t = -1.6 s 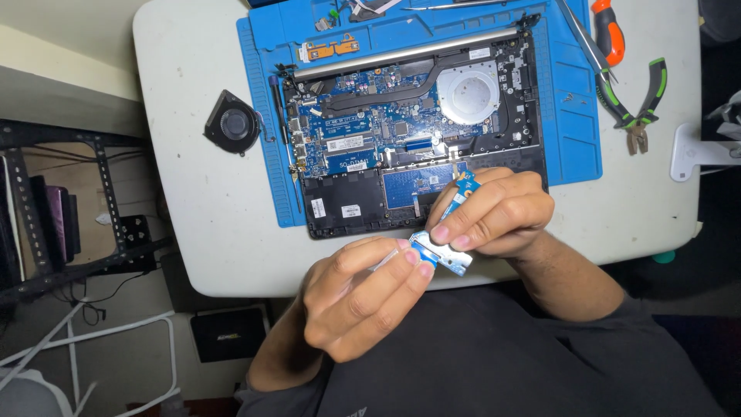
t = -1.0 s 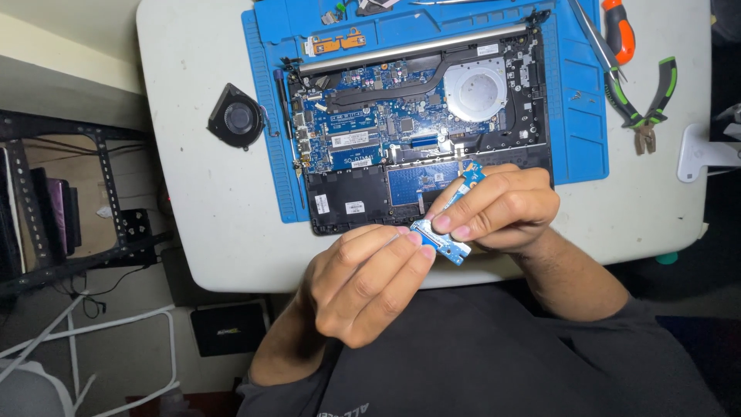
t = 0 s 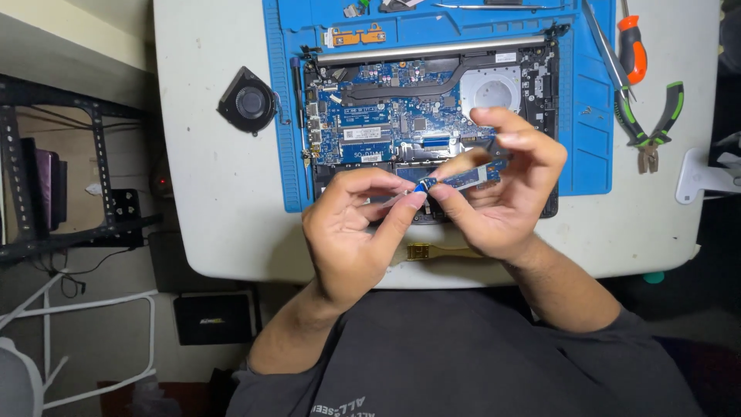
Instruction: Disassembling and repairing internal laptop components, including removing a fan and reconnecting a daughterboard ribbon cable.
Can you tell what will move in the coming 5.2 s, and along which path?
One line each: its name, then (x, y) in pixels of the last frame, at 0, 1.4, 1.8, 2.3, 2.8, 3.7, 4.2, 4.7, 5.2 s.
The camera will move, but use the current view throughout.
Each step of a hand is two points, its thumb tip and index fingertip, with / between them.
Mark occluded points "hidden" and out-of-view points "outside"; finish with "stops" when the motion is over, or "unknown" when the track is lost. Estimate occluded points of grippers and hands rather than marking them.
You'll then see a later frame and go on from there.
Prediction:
small blue daughterboard: (463, 177) (459, 173) (456, 169) (450, 161) (572, 116) (579, 74) (542, 79) (546, 77) (541, 79)
flat ribbon cable with blue ends: (388, 198) (388, 186) (387, 186) (383, 179) (513, 147) (561, 114) (522, 121) (531, 122) (525, 124)
left hand: (418, 201)/(396, 184) (410, 190)/(363, 186) (409, 190)/(361, 184) (406, 183)/(372, 170) (351, 174)/(333, 169) (389, 179)/(380, 172) (473, 151)/(473, 134) (458, 149)/(457, 130) (456, 152)/(453, 132)
right hand: (438, 183)/(504, 141) (430, 175)/(468, 154) (423, 181)/(464, 151) (419, 179)/(455, 139) (546, 132)/(564, 94) (585, 59)/(593, 35) (540, 73)/(556, 47) (549, 71)/(565, 48) (543, 74)/(562, 50)

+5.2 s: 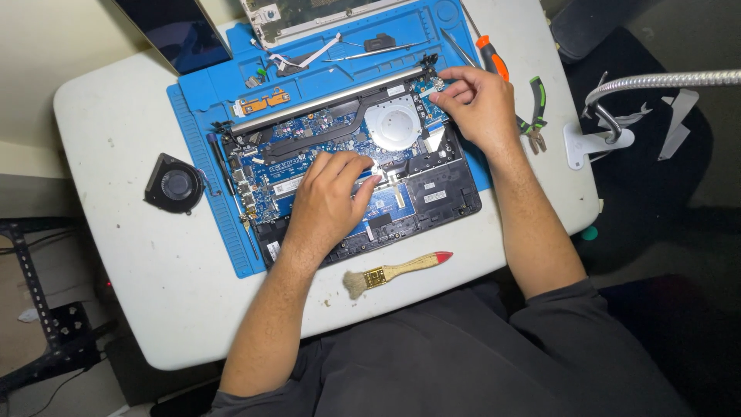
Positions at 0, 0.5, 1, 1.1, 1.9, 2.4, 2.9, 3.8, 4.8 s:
left hand: (378, 180)/(370, 164) (380, 181)/(372, 166) (405, 189)/(400, 172) (405, 187)/(398, 171) (408, 169)/(422, 159) (440, 161)/(437, 164) (447, 158)/(437, 159) (440, 158)/(432, 121) (445, 165)/(431, 123)

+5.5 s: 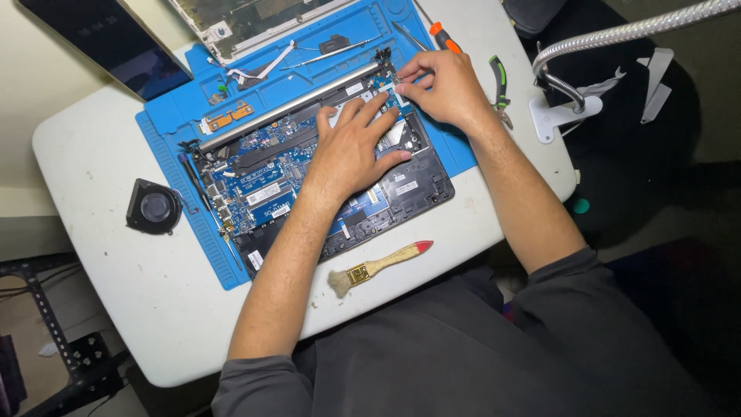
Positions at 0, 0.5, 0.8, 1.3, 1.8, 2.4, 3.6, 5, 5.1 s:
left hand: (409, 156)/(396, 114) (389, 159)/(374, 130) (354, 148)/(365, 135) (393, 155)/(385, 125) (396, 134)/(390, 137) (403, 163)/(403, 137) (408, 152)/(401, 152) (400, 125)/(396, 123) (400, 123)/(397, 120)
right hand: (395, 87)/(398, 78) (392, 99)/(386, 91) (402, 111)/(385, 91) (401, 131)/(391, 115) (412, 113)/(397, 93) (420, 133)/(400, 92) (407, 137)/(402, 94) (408, 148)/(401, 92) (409, 147)/(403, 94)

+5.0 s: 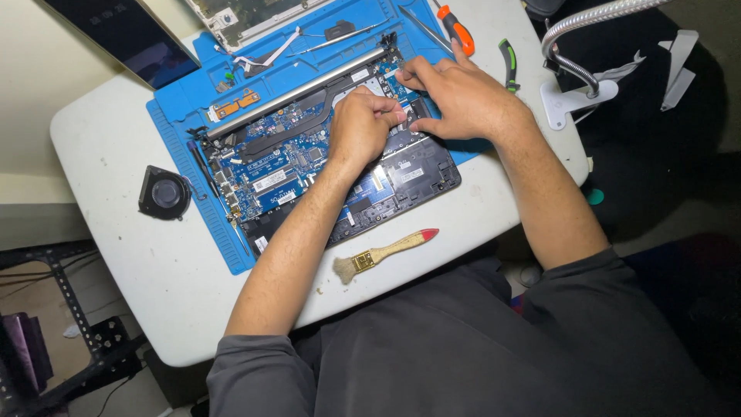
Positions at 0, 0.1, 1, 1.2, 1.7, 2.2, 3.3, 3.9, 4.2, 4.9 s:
left hand: (405, 112)/(402, 110) (406, 110)/(402, 107) (398, 114)/(395, 122) (393, 117)/(396, 122) (401, 137)/(390, 118) (397, 137)/(391, 121) (398, 149)/(384, 117) (343, 176)/(334, 157) (364, 101)/(360, 74) (364, 93)/(369, 63)
right hand: (413, 136)/(406, 78) (414, 134)/(408, 80) (413, 132)/(405, 78) (406, 125)/(404, 74) (405, 125)/(406, 75) (404, 126)/(405, 74) (410, 94)/(400, 84) (392, 79)/(380, 27) (391, 87)/(378, 36) (389, 81)/(384, 44)

